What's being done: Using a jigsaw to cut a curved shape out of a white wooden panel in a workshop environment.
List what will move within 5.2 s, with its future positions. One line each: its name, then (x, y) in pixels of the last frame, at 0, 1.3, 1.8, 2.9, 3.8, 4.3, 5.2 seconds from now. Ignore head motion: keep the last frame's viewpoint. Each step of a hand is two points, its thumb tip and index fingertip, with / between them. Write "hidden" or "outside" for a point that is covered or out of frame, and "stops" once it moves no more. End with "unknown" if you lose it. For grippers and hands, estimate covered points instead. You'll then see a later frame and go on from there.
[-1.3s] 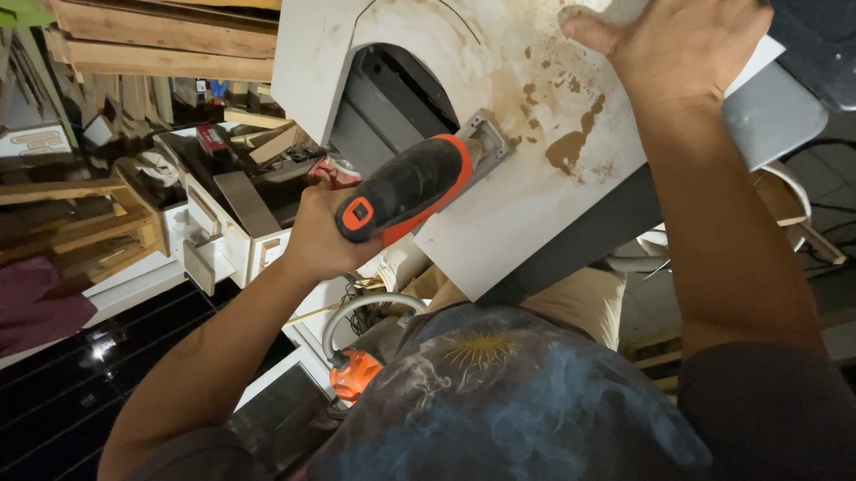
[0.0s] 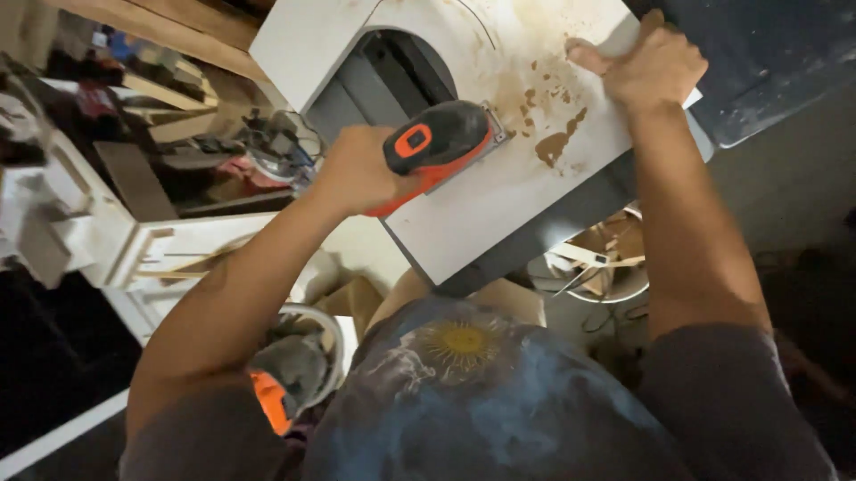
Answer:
orange and black jigsaw: (435, 150) (495, 180) (498, 172) (428, 149) (451, 99) (455, 110) (462, 129)
stained white panel with curved cutout: (506, 94) (630, 161) (636, 148) (548, 133) (571, 147) (577, 149) (567, 150)
left hand: (422, 177)/(383, 170) (445, 185)/(456, 169) (460, 171)/(474, 149) (389, 151)/(387, 135) (460, 105)/(457, 89) unknown
right hand: (563, 43)/(654, 36) (705, 258)/(692, 268) (680, 251)/(654, 267) (603, 228)/(585, 233) (628, 263)/(609, 258) (619, 255)/(595, 256) (576, 211)/(603, 223)

